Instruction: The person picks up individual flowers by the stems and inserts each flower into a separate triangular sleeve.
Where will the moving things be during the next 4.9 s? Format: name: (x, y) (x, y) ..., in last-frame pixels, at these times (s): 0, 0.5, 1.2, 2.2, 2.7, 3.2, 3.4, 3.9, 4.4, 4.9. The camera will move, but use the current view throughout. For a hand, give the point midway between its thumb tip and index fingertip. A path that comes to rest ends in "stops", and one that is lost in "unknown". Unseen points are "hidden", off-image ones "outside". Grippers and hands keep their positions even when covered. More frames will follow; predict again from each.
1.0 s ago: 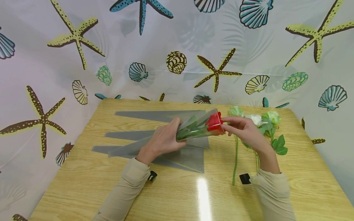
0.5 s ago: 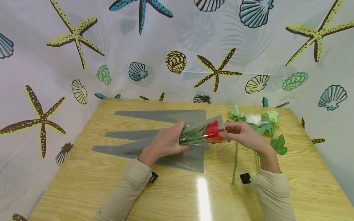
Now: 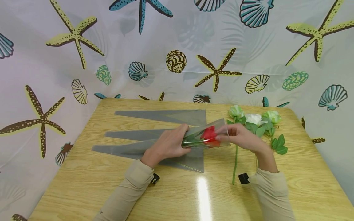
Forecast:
red rose: (194, 139) (192, 141) (190, 142) (187, 166) (188, 179) (189, 179) (185, 182) stops
triangular plastic flower sleeve: (179, 140) (180, 140) (180, 142) (175, 166) (174, 176) (175, 177) (175, 177) (171, 178) stops
triangular plastic flower sleeve: (169, 161) (169, 161) (169, 161) (169, 161) (169, 161) (169, 161) (169, 161) (169, 161) (169, 161) (152, 154)
left hand: (190, 140) (190, 141) (191, 142) (185, 166) (185, 175) (186, 175) (187, 174) (178, 158) (177, 156) (177, 161)
right hand: (215, 136) (211, 138) (210, 138) (216, 139) (210, 164) (208, 164) (208, 164) (209, 166) (209, 164) (207, 157)

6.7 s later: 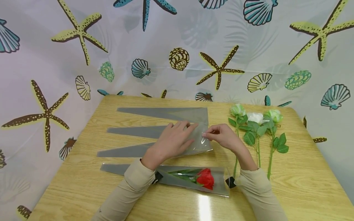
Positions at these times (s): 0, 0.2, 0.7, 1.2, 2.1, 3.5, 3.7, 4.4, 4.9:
triangular plastic flower sleeve: (165, 145) (165, 145) (166, 145) (165, 143) (165, 142) (167, 135) stops
left hand: (196, 132) (197, 133) (196, 134) (194, 132) (204, 134) (200, 135) (200, 135) (197, 134) (196, 134)
right hand: (204, 136) (203, 136) (202, 140) (200, 135) (194, 137) (204, 127) (204, 127) (221, 125) (240, 118)

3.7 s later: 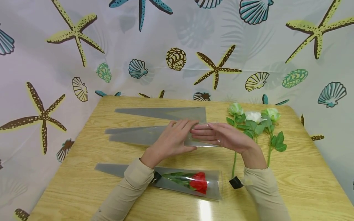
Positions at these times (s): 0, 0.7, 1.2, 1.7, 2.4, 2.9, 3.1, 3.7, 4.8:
pale green rose: (236, 124) (236, 124) (236, 124) (236, 124) (231, 132) (232, 123) (235, 115) (263, 103) (237, 100)
right hand: (202, 126) (219, 124) (237, 117) (235, 121) (231, 127) (234, 112) (238, 108) (271, 97) (247, 98)

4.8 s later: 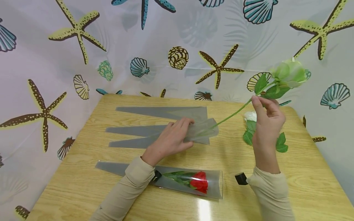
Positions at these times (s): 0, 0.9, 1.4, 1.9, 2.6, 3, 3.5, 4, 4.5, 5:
pale green rose: (249, 102) (219, 113) (202, 120) (203, 119) (201, 122) (197, 123) (193, 124) (191, 123) (188, 124) (188, 124)
left hand: (193, 131) (190, 128) (188, 126) (188, 125) (188, 126) (188, 125) (188, 125) (188, 125) (188, 125) (193, 126)
right hand: (250, 98) (222, 108) (210, 113) (228, 107) (227, 105) (223, 103) (218, 108) (215, 111) (209, 120) (208, 117)

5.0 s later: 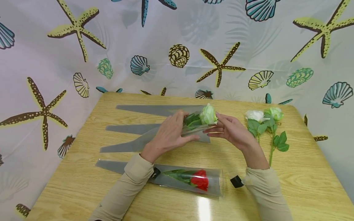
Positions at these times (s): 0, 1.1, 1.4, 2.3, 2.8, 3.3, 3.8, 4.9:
triangular plastic flower sleeve: (164, 134) (157, 130) (158, 130) (157, 129) (156, 133) (158, 131) stops
pale green rose: (189, 123) (185, 124) (185, 124) (184, 126) (185, 126) (183, 127) (184, 128) (186, 134)
left hand: (194, 125) (185, 114) (185, 115) (188, 118) (188, 117) (189, 119) (190, 120) (195, 124)
right hand: (209, 116) (207, 118) (207, 119) (208, 121) (210, 120) (207, 123) (206, 123) (199, 132)

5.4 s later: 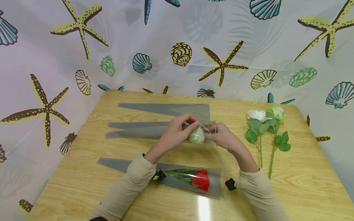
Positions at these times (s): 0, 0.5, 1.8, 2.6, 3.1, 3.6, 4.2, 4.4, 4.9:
triangular plastic flower sleeve: (163, 132) (162, 132) (158, 152) (166, 152) stops
pale green rose: (191, 136) (190, 136) (185, 152) (177, 150) stops
triangular plastic flower sleeve: (133, 125) (133, 125) (133, 125) (133, 125) (174, 129) (174, 129) (177, 128) (178, 126) (182, 118)
left hand: (199, 124) (198, 124) (194, 138) (188, 133) (174, 130) (173, 129) (176, 128) (177, 128) (182, 126)
right hand: (200, 133) (201, 133) (215, 124) (214, 130) (210, 132) (211, 133) (211, 132) (212, 127) (212, 123)

